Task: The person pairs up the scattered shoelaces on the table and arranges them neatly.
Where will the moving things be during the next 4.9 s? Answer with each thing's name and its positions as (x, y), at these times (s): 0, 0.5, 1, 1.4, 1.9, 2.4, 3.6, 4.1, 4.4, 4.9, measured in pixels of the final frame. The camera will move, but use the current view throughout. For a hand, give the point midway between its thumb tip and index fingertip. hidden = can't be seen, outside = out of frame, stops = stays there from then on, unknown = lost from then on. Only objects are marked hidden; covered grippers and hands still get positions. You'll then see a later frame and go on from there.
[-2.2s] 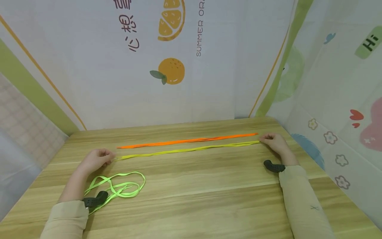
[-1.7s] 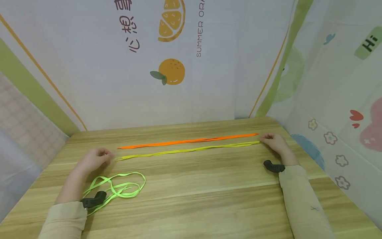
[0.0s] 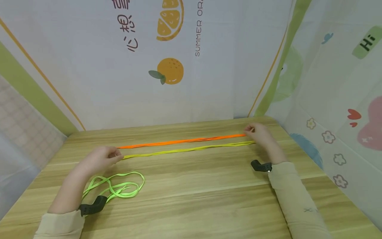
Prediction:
neon green shoelace: (128, 174) (128, 174) (128, 174) (128, 174) (128, 174) (128, 174) (128, 174) (126, 179) (126, 182) (125, 184)
left hand: (119, 159) (117, 166) (120, 173) (120, 175) (113, 185) (114, 191) (112, 200) (111, 201) stops
right hand: (242, 132) (228, 130) (209, 140) (197, 153) (180, 169) (159, 180) (139, 194) (142, 195) (145, 194) (147, 187)

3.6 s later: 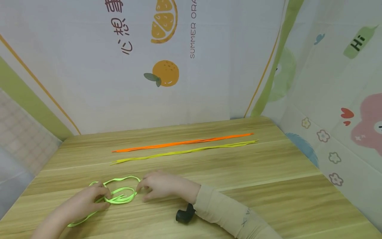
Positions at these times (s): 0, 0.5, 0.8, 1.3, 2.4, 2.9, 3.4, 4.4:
neon green shoelace: (125, 178) (122, 182) (122, 186) (121, 188) (126, 186) (128, 184) (133, 182) (143, 175)
left hand: (108, 205) (107, 206) (106, 208) (105, 207) (99, 209) (92, 210) (87, 210) (84, 208)
right hand: (136, 198) (139, 199) (142, 197) (143, 190) (151, 176) (156, 170) (165, 166) (181, 157)

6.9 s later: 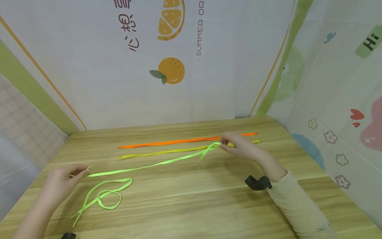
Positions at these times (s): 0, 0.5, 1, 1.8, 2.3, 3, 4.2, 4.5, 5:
neon green shoelace: (164, 163) (167, 160) (170, 158) (176, 159) (182, 158) (186, 160) stops
left hand: (86, 171) (84, 167) (87, 164) (94, 162) (99, 159) (104, 159) (101, 166) (102, 167) (104, 168)
right hand: (218, 148) (223, 147) (227, 146) (234, 150) (241, 152) (248, 154) (260, 151) stops

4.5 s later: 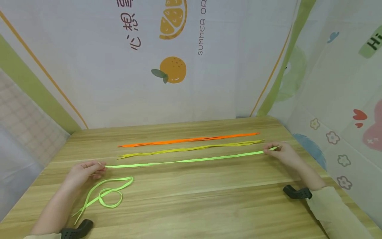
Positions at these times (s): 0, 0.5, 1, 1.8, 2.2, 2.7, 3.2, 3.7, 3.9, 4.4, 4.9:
left hand: (104, 166) (105, 167) (109, 166) (109, 167) (110, 168) (110, 168) (108, 168) (107, 169) (107, 170) (102, 170) (92, 176)
right hand: (261, 151) (263, 149) (264, 148) (265, 148) (265, 148) (264, 149) (263, 148) (263, 144) (262, 143) (244, 143) (216, 148)

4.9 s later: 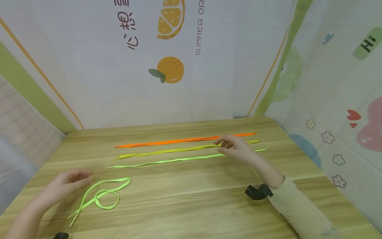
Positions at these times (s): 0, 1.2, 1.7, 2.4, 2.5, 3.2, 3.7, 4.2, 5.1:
neon green shoelace: (104, 191) (104, 191) (104, 191) (104, 191) (104, 191) (104, 191) (109, 190) (114, 191) (119, 192)
left hand: (88, 177) (81, 180) (80, 181) (81, 183) (82, 184) (86, 189) (87, 192) (86, 194) (84, 195)
right hand: (213, 148) (156, 166) (141, 171) (129, 177) (128, 178) (123, 186) (125, 189) (128, 191) (132, 189)

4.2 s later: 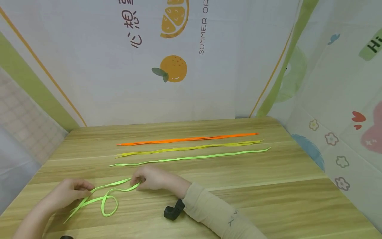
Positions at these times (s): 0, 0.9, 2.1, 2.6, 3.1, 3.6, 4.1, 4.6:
neon green shoelace: (116, 189) (121, 190) (143, 178) (152, 175) (163, 172) (171, 171) (178, 170) (184, 167)
left hand: (89, 191) (86, 193) (84, 193) (83, 193) (85, 190) (87, 189) (96, 186) (98, 184)
right hand: (131, 189) (134, 187) (155, 180) (163, 177) (172, 173) (186, 168) (201, 165) (213, 161)

